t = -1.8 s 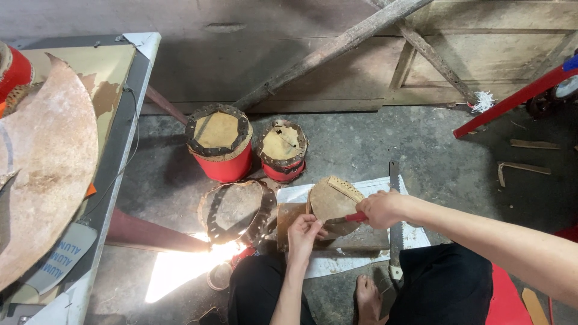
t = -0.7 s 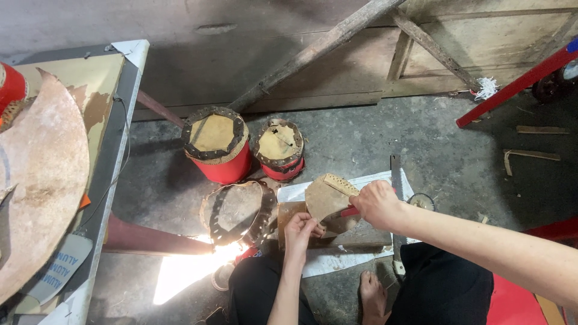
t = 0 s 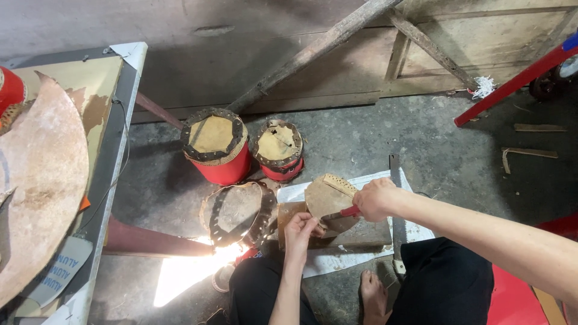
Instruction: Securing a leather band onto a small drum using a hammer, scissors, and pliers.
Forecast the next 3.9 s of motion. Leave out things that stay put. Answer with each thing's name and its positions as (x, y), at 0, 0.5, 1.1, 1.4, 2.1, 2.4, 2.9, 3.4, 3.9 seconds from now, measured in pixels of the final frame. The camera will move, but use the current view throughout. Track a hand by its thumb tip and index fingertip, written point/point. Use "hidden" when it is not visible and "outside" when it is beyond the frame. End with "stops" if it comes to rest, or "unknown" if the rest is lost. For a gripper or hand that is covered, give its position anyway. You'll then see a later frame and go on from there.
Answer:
red-handled snips: (346, 213) (345, 213) (342, 214) (344, 217) (348, 225) stops
right hand: (361, 213)/(363, 207) (359, 213)/(361, 206) (348, 223)/(362, 212) (346, 221)/(371, 221) (349, 232)/(369, 223) (347, 234)/(366, 221) (344, 229)/(375, 242) (349, 238)/(366, 219) (363, 213)/(363, 200)

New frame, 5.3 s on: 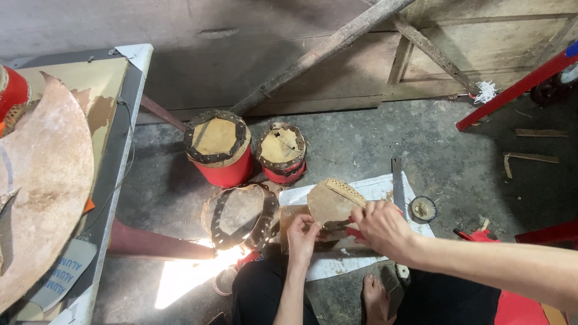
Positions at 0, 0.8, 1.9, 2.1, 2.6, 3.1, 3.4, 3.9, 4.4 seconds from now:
red-handled snips: (350, 228) (351, 232) (351, 229) (351, 232) (351, 226) (353, 235) (354, 237) (355, 249) (351, 209)
round leather drumhead: (334, 204) (337, 206) (334, 205) (337, 205) (333, 203) (334, 207) (336, 204) (332, 203) (318, 166)
perforated leather band: (346, 190) (347, 194) (345, 191) (347, 193) (343, 190) (343, 192) (347, 189) (345, 187) (332, 141)
left hand: (319, 226)/(315, 221) (319, 226)/(315, 222) (319, 228)/(316, 223) (319, 228)/(316, 223) (319, 227)/(314, 224) (320, 230)/(316, 220) (322, 231)/(319, 219) (318, 229)/(315, 216) (309, 198)/(306, 199)
right hand: (353, 231)/(368, 210) (350, 240)/(376, 237) (355, 235)/(367, 210) (348, 240)/(379, 245) (353, 236)/(366, 212) (351, 239)/(374, 222) (352, 242)/(374, 221) (350, 229)/(368, 263) (353, 220)/(374, 197)

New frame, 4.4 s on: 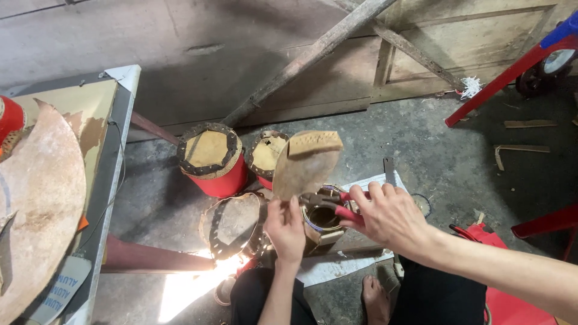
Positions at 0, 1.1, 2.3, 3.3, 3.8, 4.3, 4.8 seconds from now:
red-handled snips: (339, 207) (328, 192) (342, 239) (347, 205) (346, 212) (341, 210) (341, 220)
round leather drumhead: (304, 168) (319, 170) (315, 185) (322, 184) stops
perforated leather band: (315, 143) (331, 149) (330, 168) (337, 172) stops
left hand: (297, 199)/(294, 200) (309, 199)/(300, 191) (298, 209)/(293, 198) (306, 208)/(302, 196) (307, 209)/(303, 196) (304, 208)/(298, 196) (303, 205)/(299, 193)
right hand: (341, 217)/(360, 193) (326, 202)/(326, 185) (346, 255)/(337, 239) (367, 202)/(357, 189) (353, 220)/(369, 211) (350, 211)/(358, 193) (336, 221)/(357, 240)

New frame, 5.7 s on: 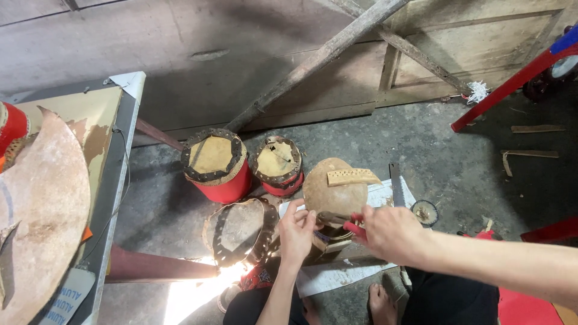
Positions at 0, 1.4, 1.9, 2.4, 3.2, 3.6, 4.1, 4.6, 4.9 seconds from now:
red-handled snips: (350, 224) (351, 221) (351, 242) (352, 221) (420, 194) (390, 190) (387, 190) (382, 189) (381, 191)
round leather drumhead: (334, 190) (334, 192) (336, 194) (334, 186) (316, 207) (326, 218) stops
perforated leather band: (351, 177) (352, 180) (356, 185) (352, 174) (332, 189) (342, 205) stops
left hand: (312, 214)/(307, 201) (314, 215)/(308, 200) (312, 214)/(308, 199) (311, 211)/(305, 198) (292, 225)/(290, 211) (304, 232)/(301, 221) (305, 232)/(301, 222) (308, 229)/(302, 216) (306, 226)/(300, 213)
right hand: (354, 229)/(373, 225) (351, 226)/(376, 210) (348, 221)/(357, 264) (353, 229)/(375, 219) (416, 204)/(406, 211) (377, 194)/(383, 204) (376, 199)/(379, 206) stops

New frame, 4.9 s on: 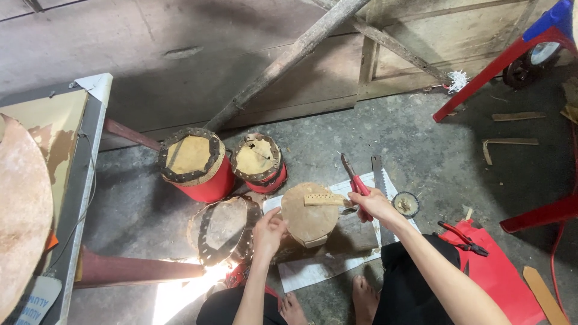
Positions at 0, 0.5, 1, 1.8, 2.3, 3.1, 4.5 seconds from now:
red-handled snips: (358, 186) (354, 188) (348, 191) (350, 193) (351, 197) (353, 201) (365, 204)
left hand: (287, 223)/(281, 211) (286, 227)/(281, 213) (283, 222)/(282, 218) (312, 214)/(312, 205) (316, 209)/(312, 199) (324, 205)/(315, 187) (291, 195)/(294, 193)
right hand: (349, 196)/(353, 201) (346, 200)/(350, 203) (342, 204)/(345, 206) (345, 208)/(346, 209) (348, 213)/(348, 214) (344, 214)/(343, 217) (356, 215)/(352, 198)

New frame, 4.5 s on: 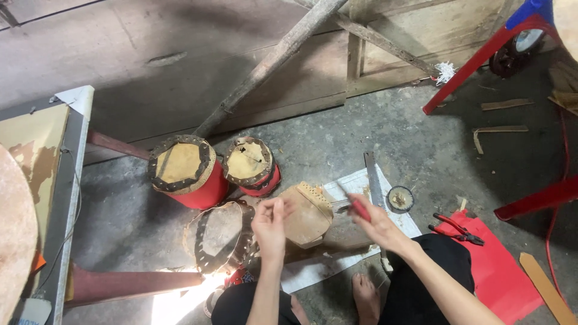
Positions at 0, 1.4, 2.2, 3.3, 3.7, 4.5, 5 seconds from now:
red-handled snips: (358, 206) (425, 257) (433, 239) (433, 239) (433, 239) hidden hidden
left hand: (282, 200)/(285, 197) (299, 220)/(302, 212) (335, 233)/(335, 228) (300, 220)/(300, 210) (315, 196)/(305, 179) stops
right hand: (350, 216)/(345, 198) (404, 262)/(413, 271) (350, 235)/(343, 225) (361, 230)/(362, 225) (332, 193)/(331, 188) (326, 201)/(326, 194) (326, 200)/(326, 193)

